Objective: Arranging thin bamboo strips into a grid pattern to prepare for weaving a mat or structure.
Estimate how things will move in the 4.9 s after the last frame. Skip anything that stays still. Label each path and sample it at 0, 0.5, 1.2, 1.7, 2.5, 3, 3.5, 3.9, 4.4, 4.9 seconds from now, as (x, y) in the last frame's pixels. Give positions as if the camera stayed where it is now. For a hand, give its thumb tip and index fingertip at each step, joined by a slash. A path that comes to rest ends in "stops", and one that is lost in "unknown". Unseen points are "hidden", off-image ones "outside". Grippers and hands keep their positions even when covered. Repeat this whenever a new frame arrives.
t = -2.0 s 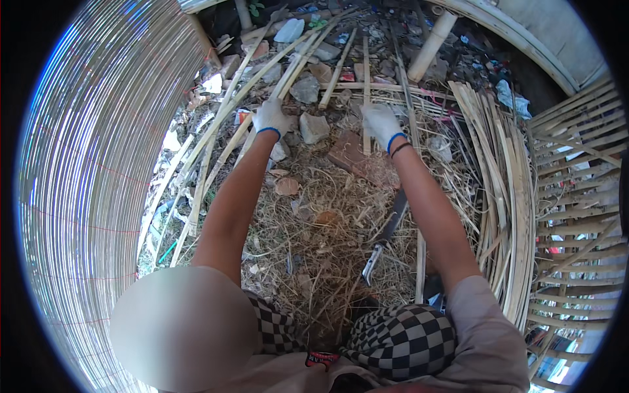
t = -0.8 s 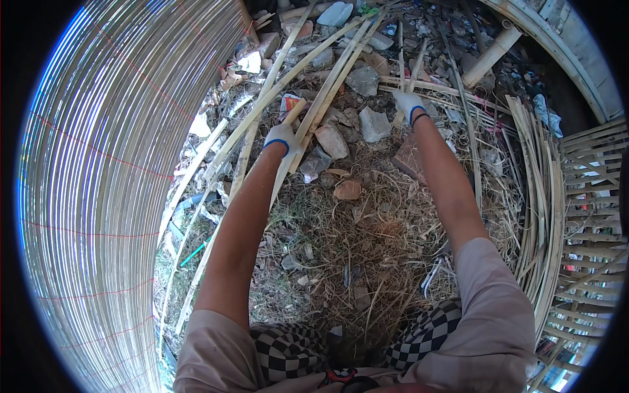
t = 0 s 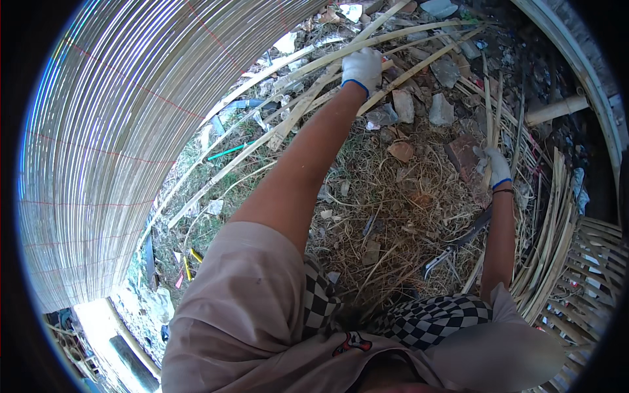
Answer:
bundle of short bamboo strips: (398, 82) (392, 80) (394, 81) (381, 81) (424, 123) (422, 133) (421, 146) (429, 164) (414, 156) (353, 112)
short narrow bamboo strip: (488, 118) (484, 116) (493, 128) (493, 133) (455, 139) (464, 144) (443, 170) hidden hidden hidden
short bamboo strip: (496, 128) (493, 131) (484, 116) (483, 116) (454, 114) (459, 122) (436, 156) hidden hidden hidden
left hand: (372, 66)/(372, 56) (392, 79)/(388, 79) (389, 89)/(386, 81) (382, 97)/(372, 76) (451, 127)/(448, 130) (448, 127)/(443, 132) (452, 146)/(447, 145) (453, 166)/(448, 163) (447, 167)/(435, 163) (321, 159)/(324, 142)
right hand: (485, 145)/(484, 146) (479, 156)/(477, 155) (477, 158)/(475, 158) (474, 156)/(477, 153) (439, 151)/(437, 146) (442, 152)/(440, 148) (423, 176)/(420, 173) (450, 171)/(436, 170) (454, 155)/(439, 154) (447, 146)/(445, 144)

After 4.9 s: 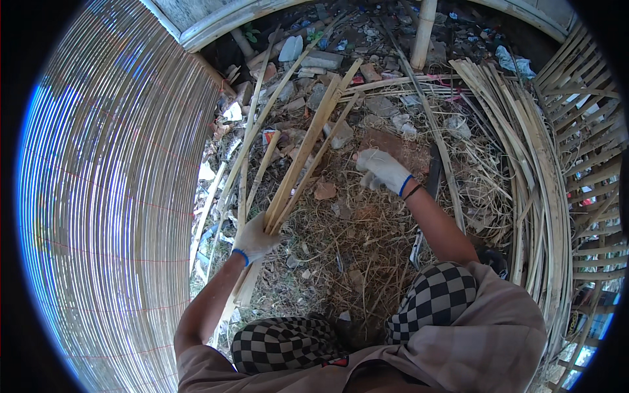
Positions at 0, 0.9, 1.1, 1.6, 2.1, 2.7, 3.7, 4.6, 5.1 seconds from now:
bundle of short bamboo strips: (293, 182) (330, 27) (325, 47) (406, 55) (588, 157) (556, 152) hidden hidden hidden
long yellow bamboo strip: (258, 124) (258, 124) (258, 124) (258, 124) (258, 124) (237, 159) (273, 122) (334, 133) (319, 132)
left hand: (275, 237)/(271, 223) (368, 51)/(359, 46) (362, 67)/(343, 49) (385, 60)/(357, 20) (323, 105)/(311, 101) (227, 188)/(216, 185) (249, 190)/(243, 189) (352, 221)/(357, 228) (329, 209)/(343, 226)
right hand: (357, 157)/(363, 154) outside (287, 25)/(293, 15) outside (581, 157)/(586, 143) (553, 141)/(558, 123) (431, 233)/(436, 226) (428, 237)/(430, 226) (428, 238)/(430, 228)

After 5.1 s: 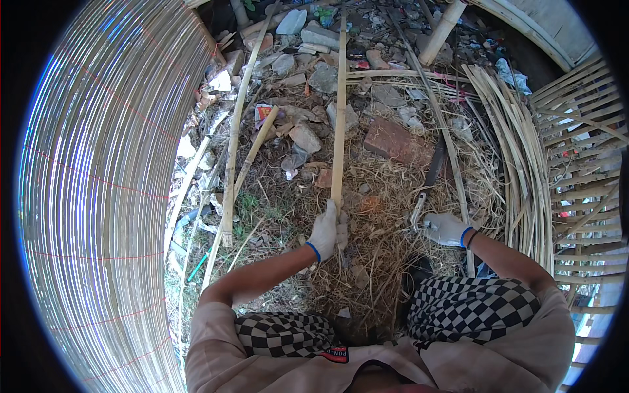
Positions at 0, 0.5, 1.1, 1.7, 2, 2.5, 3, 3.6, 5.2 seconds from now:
long yellow bamboo strip: (341, 113) (338, 119) (334, 119) (323, 111) (327, 111) (324, 109) (333, 108) (323, 109) (328, 117)
long bamboo strip with gray back: (444, 130) (444, 130) (444, 130) (446, 132) (444, 127) (423, 124) (415, 112) (420, 105) (426, 118)
left hand: (329, 198)/(342, 218) (333, 223)/(344, 244) (339, 217)/(342, 229) (320, 207)/(326, 221) (326, 207)/(326, 217) (322, 207)/(324, 217) (333, 210)/(331, 216) (317, 194)/(321, 206) (319, 186)/(312, 184)
right hand: (426, 233)/(426, 223) (428, 235)/(429, 226) (433, 217)/(439, 199) (462, 213)/(474, 206) (461, 208)/(466, 208) (429, 186)/(431, 187) (420, 160)/(431, 155) (426, 186)/(436, 176) (533, 233)/(547, 221)

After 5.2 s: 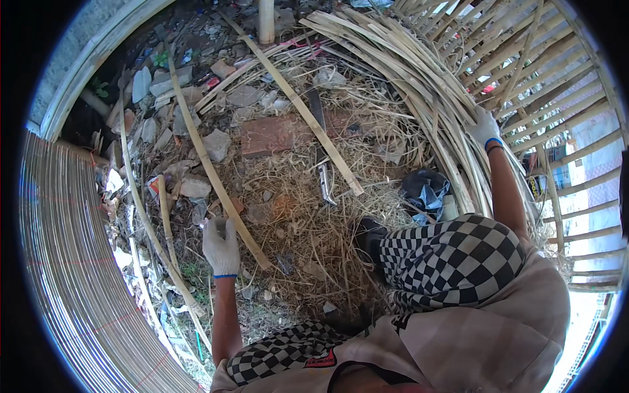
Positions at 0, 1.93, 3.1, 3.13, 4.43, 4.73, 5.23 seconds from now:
pair of flat bamboo strips: (462, 108) (244, 103) (203, 131) (205, 131) (216, 175) (211, 161) (241, 170)
left hand: (230, 221)/(224, 222) (104, 159)/(112, 153) (93, 152)/(104, 129) (89, 157)/(99, 136) (79, 203)/(83, 184) (97, 201)/(100, 187) (122, 212)/(128, 201)
right hand: (467, 125)/(475, 106) outside (221, 146)/(214, 126) (225, 146)/(216, 127) (243, 177)/(242, 180) (253, 155)/(263, 159) (268, 175)/(277, 178)

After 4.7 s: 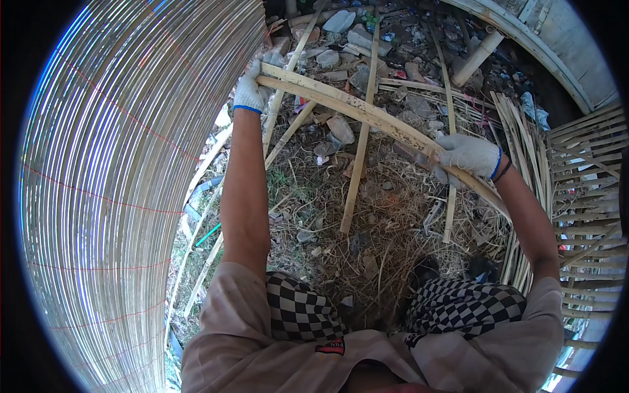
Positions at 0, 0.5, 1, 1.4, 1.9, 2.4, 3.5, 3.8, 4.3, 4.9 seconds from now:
long yellow bamboo strip: (366, 126) (366, 126) (366, 126) (366, 126) (366, 126) (372, 128) (357, 116) (356, 117) (356, 126) (361, 126)
pair of flat bamboo strips: (395, 130) (398, 153) (408, 156) (407, 171) (415, 178) (461, 196) (382, 179) (358, 185) (355, 186) (386, 197)
left hand: (262, 58)/(273, 53) (268, 86)/(281, 85) (281, 82)/(293, 87) (288, 86)/(301, 90) (315, 91)/(325, 97) (355, 203)/(339, 196) (337, 184)/(334, 182) (333, 192)/(332, 192) (332, 191)/(333, 192) (304, 176)/(314, 179)
right hand: (435, 156)/(431, 163) (423, 175)/(419, 182) (428, 173)/(421, 182) (409, 172)/(405, 181) (420, 187)/(418, 191) (465, 205)/(460, 209) (398, 187)/(396, 192) (375, 184)/(375, 193) (379, 179)/(379, 179) (470, 217)/(469, 204)

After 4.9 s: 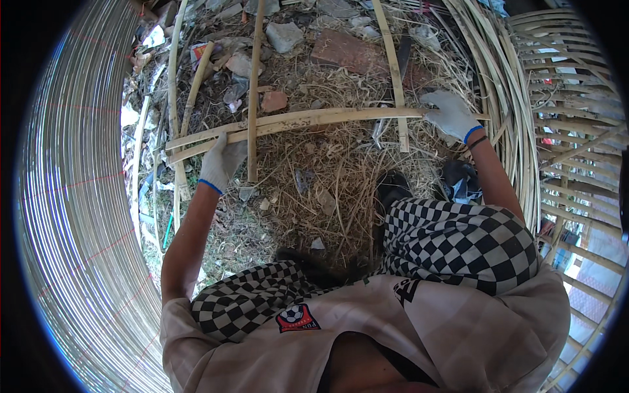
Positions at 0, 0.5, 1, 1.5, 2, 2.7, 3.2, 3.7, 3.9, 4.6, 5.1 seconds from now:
long pale bamboo strip: (172, 88) (172, 88) (172, 88) (172, 88) (172, 88) (172, 88) (162, 82) (153, 85) (150, 88) (141, 88) (134, 109)
pair of flat bamboo strips: (319, 118) (330, 116) (329, 117) (315, 119) (292, 119) (291, 123) (287, 121) (280, 122) stops
left hand: (224, 131)/(237, 129) (221, 132)/(232, 128) (211, 134)/(222, 135) (188, 130)/(184, 155) (166, 142)/(156, 147) (186, 153)/(166, 147) (187, 155)/(163, 146) (177, 152)/(157, 150) (175, 152)/(157, 150) (160, 160)/(152, 158) (154, 160)/(146, 158)
right hand: (430, 115)/(426, 99) (432, 122)/(425, 103) (412, 130)/(409, 104) (415, 128)/(416, 105) (428, 111)/(422, 99) (419, 111)/(414, 102) (414, 113)/(411, 102) (407, 130)/(403, 105) (408, 126)/(402, 106) (409, 117)/(401, 108) (406, 117)/(396, 109)

